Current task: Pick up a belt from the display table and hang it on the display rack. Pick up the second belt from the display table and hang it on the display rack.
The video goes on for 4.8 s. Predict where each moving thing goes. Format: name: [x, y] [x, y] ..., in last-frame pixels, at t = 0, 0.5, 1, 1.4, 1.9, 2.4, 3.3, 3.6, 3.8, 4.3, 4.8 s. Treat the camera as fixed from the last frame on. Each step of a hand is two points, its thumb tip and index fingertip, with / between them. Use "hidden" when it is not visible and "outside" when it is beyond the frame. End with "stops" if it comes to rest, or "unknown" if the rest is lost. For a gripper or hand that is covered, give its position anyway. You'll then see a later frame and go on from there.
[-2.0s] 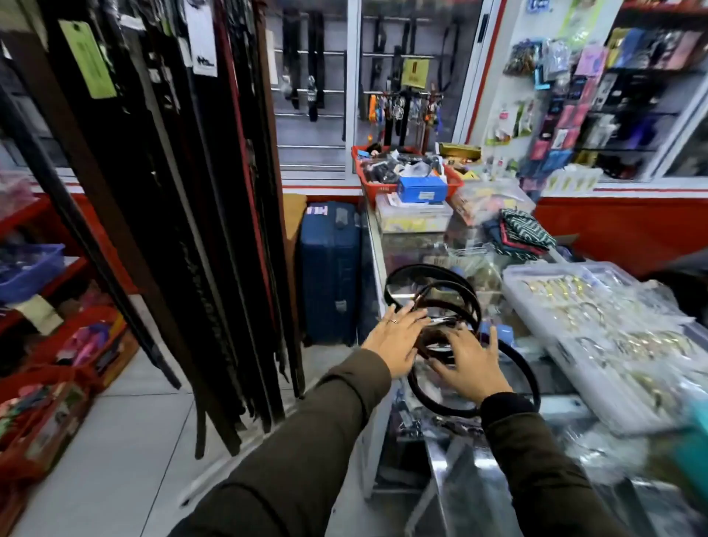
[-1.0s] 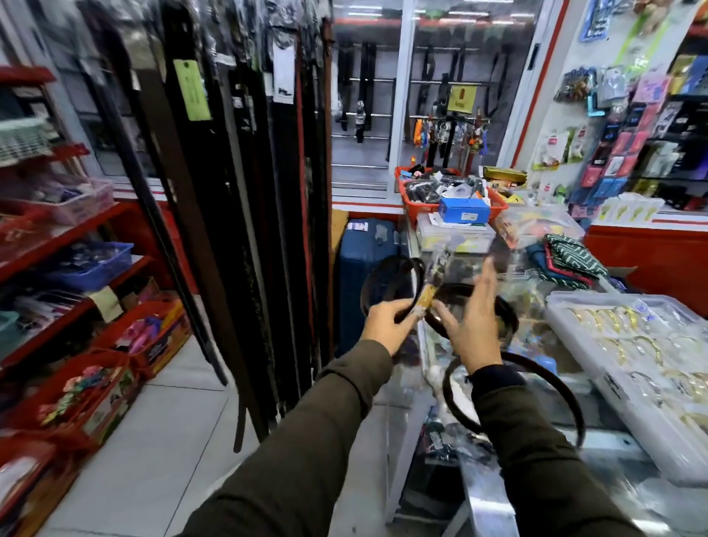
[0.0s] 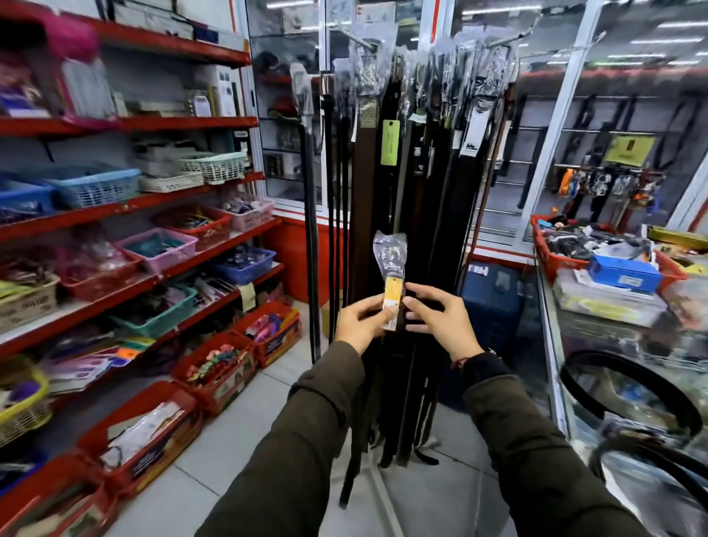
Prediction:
dark leather belt with yellow tag: [378, 354] [347, 344] [333, 268] [324, 221] [336, 223] [350, 249] stops
dark leather belt with yellow tag: [653, 482] [653, 482] [653, 482] [653, 482] [653, 482] [653, 482] [653, 482] [705, 519] [687, 516] [556, 433] [448, 388]
left hand: [396, 311]/[393, 296] [366, 279]/[362, 263] [335, 182]/[336, 171] [326, 88]/[326, 84] [338, 111]/[338, 110] [363, 176]/[359, 129] [609, 497]/[624, 457] outside/[642, 531] [631, 536]/[621, 520] [512, 399]/[511, 402] [460, 345]/[458, 335]
right hand: [408, 300]/[406, 285] [373, 269]/[370, 267] [355, 176]/[352, 166] [343, 89]/[344, 85] [352, 117]/[354, 116] [401, 174]/[417, 140] [665, 509]/[650, 480] outside outside [540, 433]/[533, 414] [464, 360]/[463, 359]

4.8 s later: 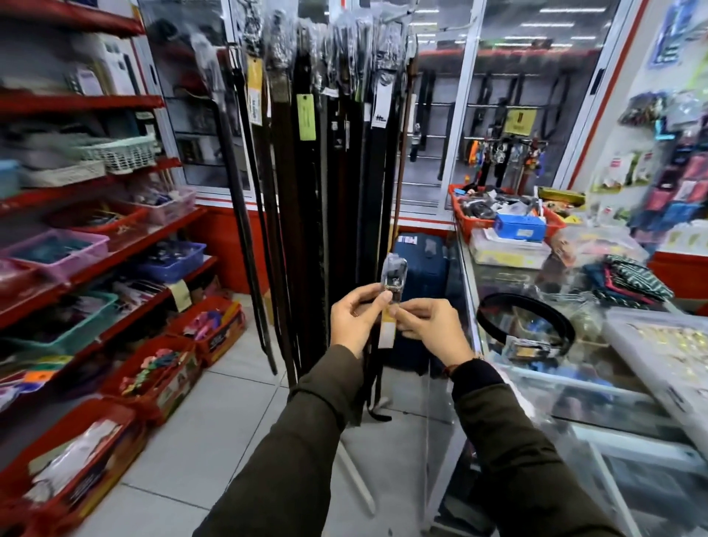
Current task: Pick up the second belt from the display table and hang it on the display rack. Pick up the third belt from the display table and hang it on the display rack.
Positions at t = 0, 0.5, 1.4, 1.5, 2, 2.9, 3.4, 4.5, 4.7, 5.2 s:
dark leather belt with yellow tag: [382, 338] [326, 294] [262, 193] [268, 196] [275, 170] stops
black leather belt with orange tag: [525, 327] [525, 327] [525, 327] [525, 327] [525, 327] [525, 327] [522, 326] [440, 297] [421, 300] [409, 201]
left hand: [386, 298]/[384, 289] [314, 218]/[314, 211] [237, 61]/[242, 64] [243, 71]/[246, 75] [289, 155]/[288, 118] [488, 319]/[489, 298] [511, 345]/[509, 339] [439, 230]/[434, 232] [423, 194]/[416, 194] [409, 98]/[403, 86]
right hand: [391, 310]/[391, 310] [325, 218]/[325, 211] [250, 63]/[254, 64] [258, 75]/[263, 74] [316, 157]/[319, 131] [522, 339]/[526, 312] [545, 355]/[533, 350] [449, 256]/[452, 253] [435, 229]/[436, 217] [423, 105]/[428, 92]

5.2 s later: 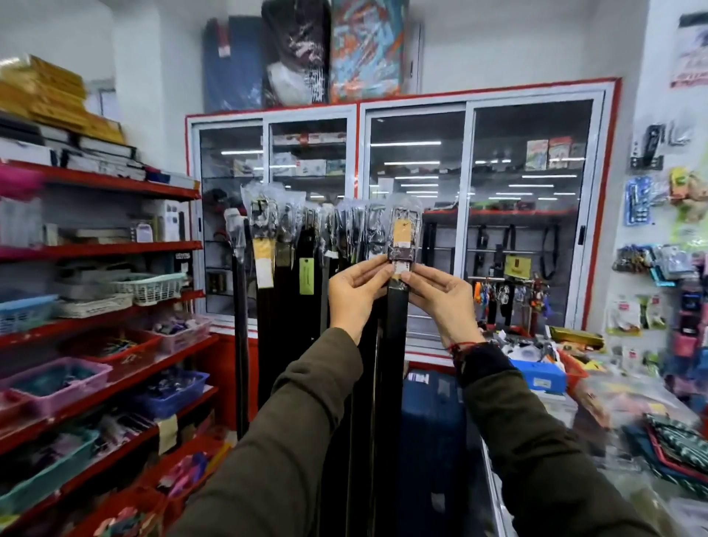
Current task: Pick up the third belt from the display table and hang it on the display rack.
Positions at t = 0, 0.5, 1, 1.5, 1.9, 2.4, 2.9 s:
black leather belt with orange tag: [392, 371] [397, 340] [385, 333] stops
left hand: [390, 272]/[385, 261] [395, 245]/[390, 243] [384, 254]/[378, 237] [373, 261]/[373, 223] [351, 248]/[348, 213] [252, 253]/[249, 213] [276, 257]/[278, 219]
right hand: [404, 278]/[408, 267] [407, 249]/[404, 250] [413, 259]/[425, 230] [385, 266]/[392, 229] [371, 254]/[390, 220] [268, 256]/[275, 218] [286, 262]/[290, 226]

